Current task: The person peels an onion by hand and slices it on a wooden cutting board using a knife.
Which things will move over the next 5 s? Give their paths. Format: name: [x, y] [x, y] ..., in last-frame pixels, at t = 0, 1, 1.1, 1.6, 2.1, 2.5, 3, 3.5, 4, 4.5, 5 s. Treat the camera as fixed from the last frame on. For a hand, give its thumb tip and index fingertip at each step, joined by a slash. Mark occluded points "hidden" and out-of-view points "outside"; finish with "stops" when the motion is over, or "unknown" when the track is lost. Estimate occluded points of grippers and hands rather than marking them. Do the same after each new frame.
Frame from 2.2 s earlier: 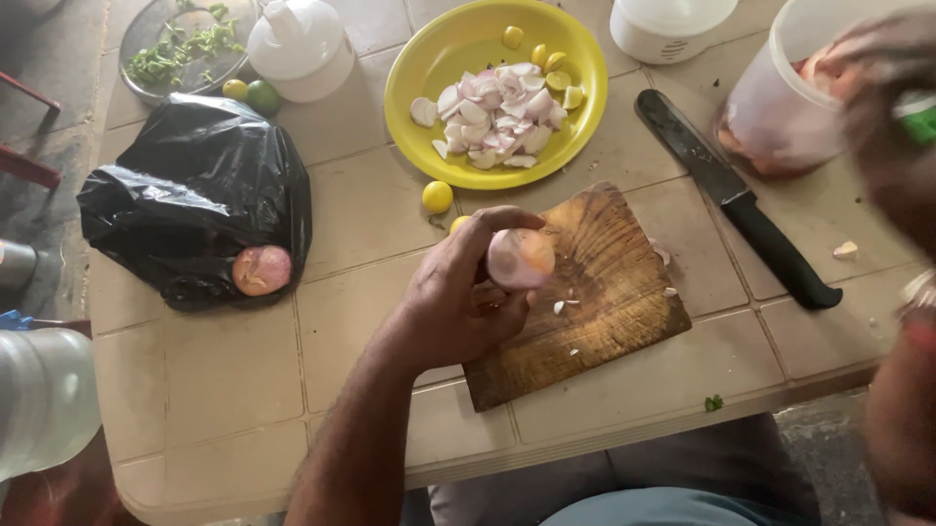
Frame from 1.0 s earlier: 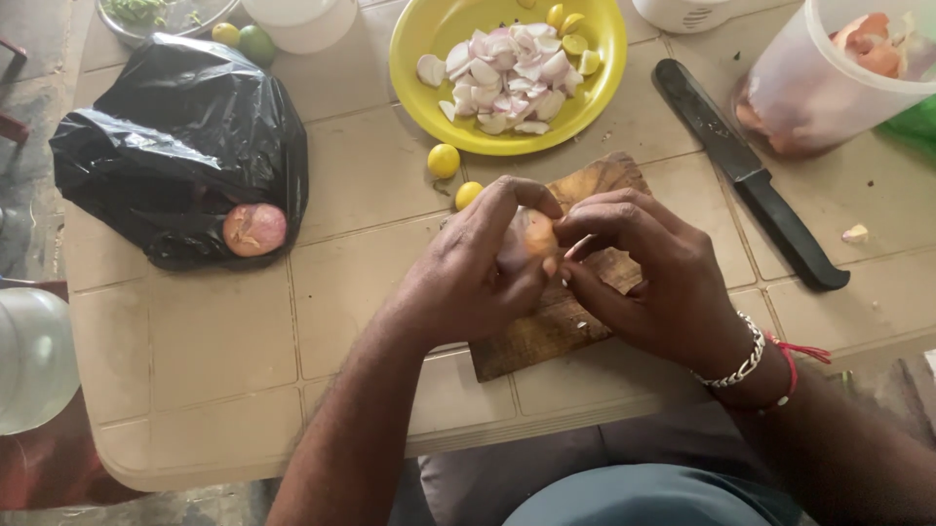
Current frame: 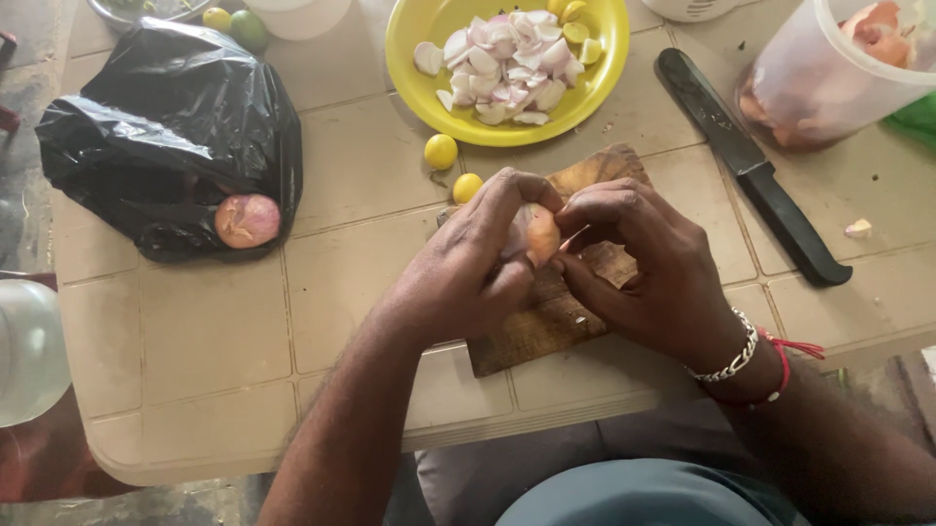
left hand: [517, 262]/[547, 202] [527, 252]/[548, 196] [533, 250]/[549, 194] [544, 277]/[566, 200] [545, 274]/[567, 205] [549, 275]/[567, 202] [547, 278]/[567, 197] [551, 279]/[577, 201] [552, 277]/[573, 195] [558, 294]/[576, 200] [527, 280]/[550, 200]
right hand: [566, 260]/[568, 213] [562, 262]/[567, 213] [562, 262]/[569, 211] [574, 255]/[577, 210] [585, 244]/[585, 213] [574, 245]/[583, 212] [576, 243]/[582, 217] [587, 241]/[591, 232] [575, 246]/[591, 222] [594, 228]/[594, 227] [615, 205]/[620, 201]

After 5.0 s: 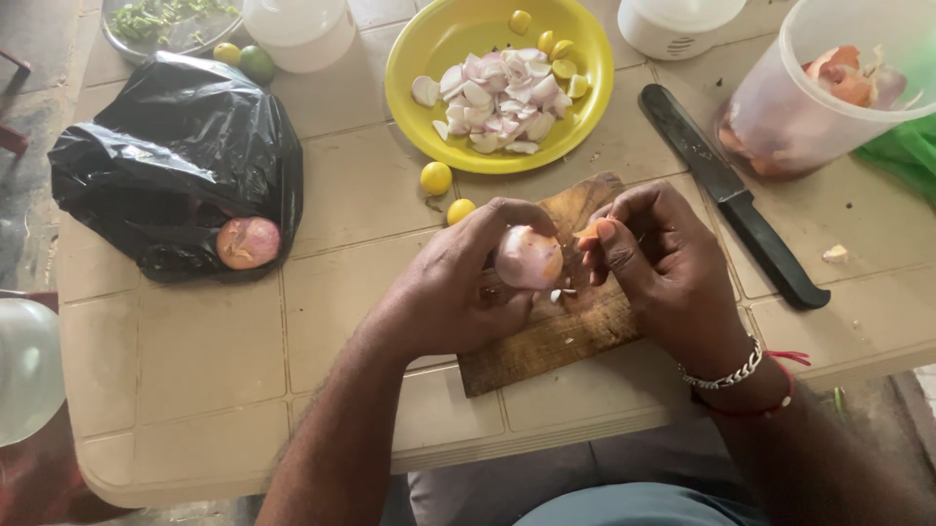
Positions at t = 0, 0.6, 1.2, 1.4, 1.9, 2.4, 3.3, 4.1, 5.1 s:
scrap of orange onion skin: [588, 232] [566, 245] [565, 243] [567, 242] [571, 244] [575, 259] [606, 224] hidden hidden
left hand: [520, 299]/[541, 223] [544, 297]/[545, 224] [547, 306]/[547, 234] [546, 312]/[549, 236] [545, 307]/[551, 231] [543, 300]/[541, 217] [513, 281]/[555, 212] [533, 290]/[545, 214] [547, 306]/[554, 236]
right hand: [603, 228]/[607, 225] [568, 275]/[572, 239] [577, 285]/[570, 244] [574, 285]/[571, 246] [583, 265]/[579, 245] [582, 262]/[583, 250] [612, 224]/[633, 192] [838, 42]/[814, 62] [581, 286]/[575, 244]

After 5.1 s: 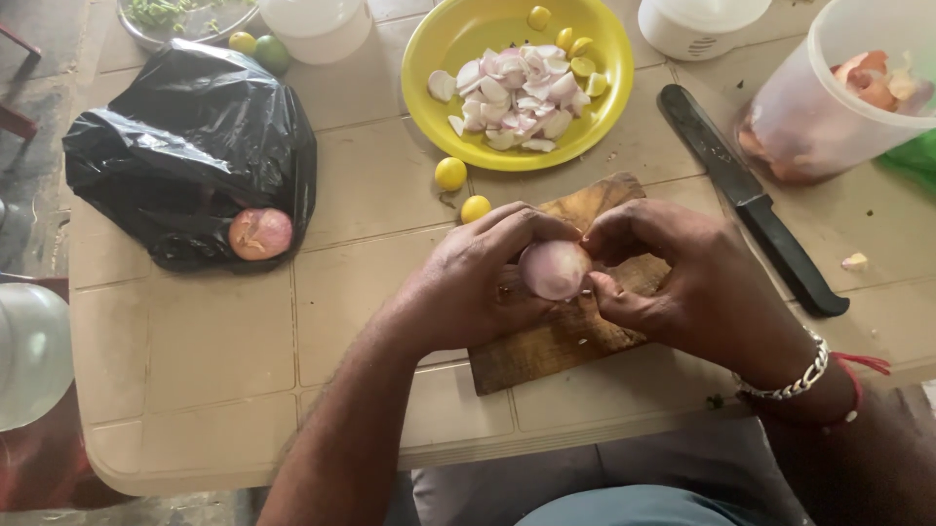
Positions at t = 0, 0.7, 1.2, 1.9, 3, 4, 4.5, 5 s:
pink onion: [554, 270] [558, 277] [558, 278] [558, 263] [558, 272] [880, 56] [890, 40] [900, 25]
left hand: [563, 308]/[573, 236] [558, 314]/[577, 244] [557, 317]/[576, 248] [534, 286]/[578, 223] [560, 302]/[543, 232] [551, 246]/[536, 177] [545, 246]/[538, 182] [543, 243]/[540, 180]
right hand: [598, 288]/[593, 245] [603, 293]/[593, 254] [600, 290]/[592, 253] [698, 204]/[688, 196] [568, 319]/[559, 230] [868, 5]/[851, 7] [833, 16]/[819, 21] outside/[844, 8]

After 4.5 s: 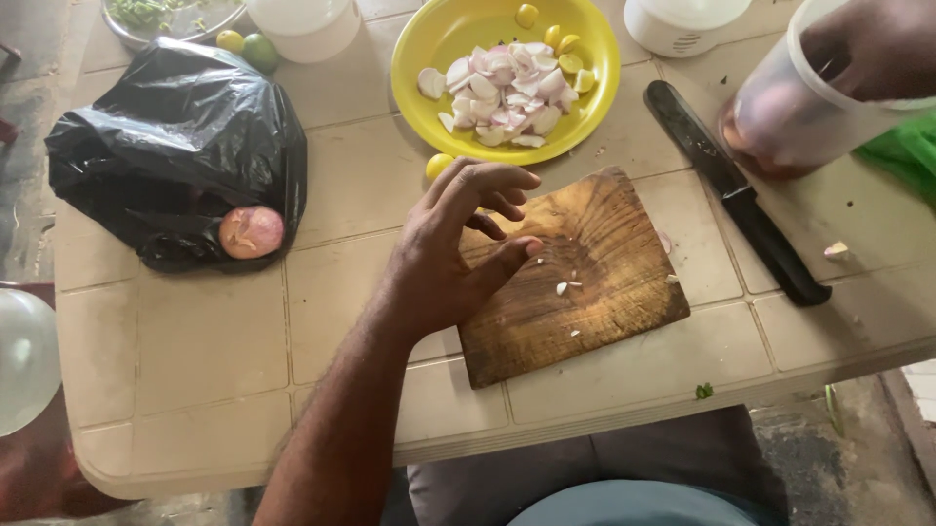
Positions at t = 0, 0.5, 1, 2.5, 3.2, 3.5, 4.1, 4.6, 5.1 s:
pink onion: [867, 45] [876, 30] [920, 14] hidden [879, 37] [890, 31] [912, 17] [921, 8] [814, 82]
left hand: [539, 244]/[532, 180] [537, 241]/[533, 179] [538, 244]/[531, 181] [538, 245]/[531, 179] [530, 242]/[529, 178] [527, 240]/[526, 177] [518, 238]/[520, 178] stops
right hand: [813, 21]/[800, 26] [833, 4]/[824, 13] [876, 33]/[864, 50] [878, 54]/[883, 39] [833, 44]/[846, 21] [823, 49]/[838, 24] [850, 65]/[864, 38] [837, 51]/[859, 15] [834, 55]/[858, 14]

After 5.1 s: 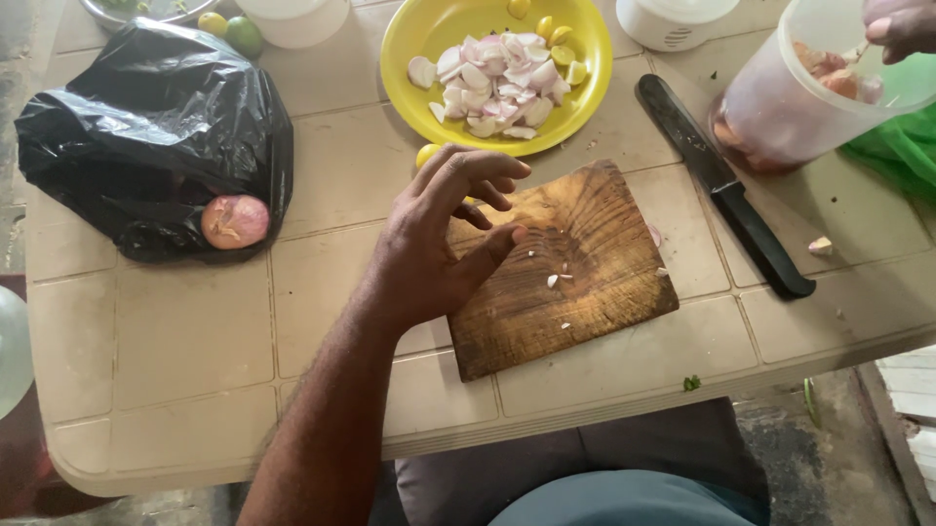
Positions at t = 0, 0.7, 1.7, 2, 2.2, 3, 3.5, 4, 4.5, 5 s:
pink onion: [806, 82] [570, 244] [529, 271] [529, 271] [529, 271] [530, 265] [531, 268] [534, 268] [535, 261] [532, 270]
black-handled kitchen knife: [724, 186] [724, 186] [724, 186] [724, 186] [724, 186] [724, 186] [729, 195] [732, 185] [631, 290] [619, 294]
left hand: [515, 232]/[520, 169] [481, 186]/[471, 139] [478, 190]/[467, 145] [490, 220]/[484, 177] [504, 272]/[504, 221] [532, 312]/[528, 232] [531, 306]/[507, 235] [536, 302]/[513, 232] [537, 298]/[503, 235] [524, 282]/[526, 258]
right hand: [823, 57]/[847, 18] [544, 292]/[540, 227] [771, 432]/[784, 433] [768, 436]/[780, 433] [752, 441]/[762, 435] [754, 456]/[753, 428] [729, 237]/[772, 194] [768, 234]/[794, 171] [675, 357]/[670, 316] [665, 352]/[657, 293]

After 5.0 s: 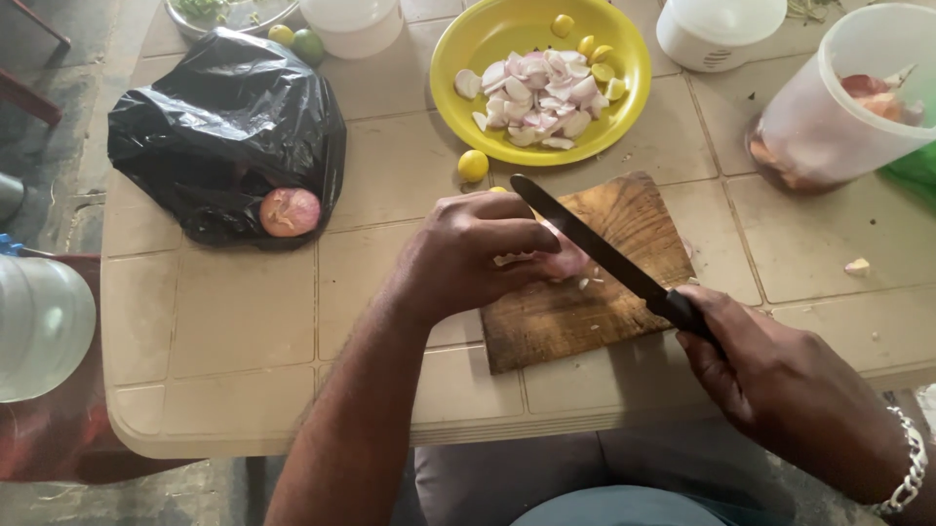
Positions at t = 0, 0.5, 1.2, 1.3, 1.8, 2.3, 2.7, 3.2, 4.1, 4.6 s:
pink onion: [560, 254] [559, 250] [561, 240] [561, 240] [561, 245] [559, 240] [549, 237] [552, 238] [543, 243] [547, 244]
black-handled kitchen knife: [643, 289] [643, 286] [639, 274] [639, 276] [651, 277] [646, 289] [782, 315] [719, 220] [749, 179] [761, 175]
left hand: [551, 268]/[555, 243] [559, 269]/[555, 251] [559, 272]/[538, 255] [570, 288]/[547, 255] [569, 283]/[584, 213] [574, 272]/[576, 215] [560, 284]/[569, 202] [546, 266]/[545, 239] [524, 202]/[510, 195] [560, 267]/[573, 204]
right hand: [687, 347]/[681, 290] [683, 343]/[683, 292] [684, 317]/[708, 330] [680, 321]/[701, 327] [673, 328]/[699, 311] [693, 332]/[697, 313] [816, 358]/[822, 353] [715, 266]/[728, 283] [731, 243]/[725, 254] [721, 240]/[702, 245]

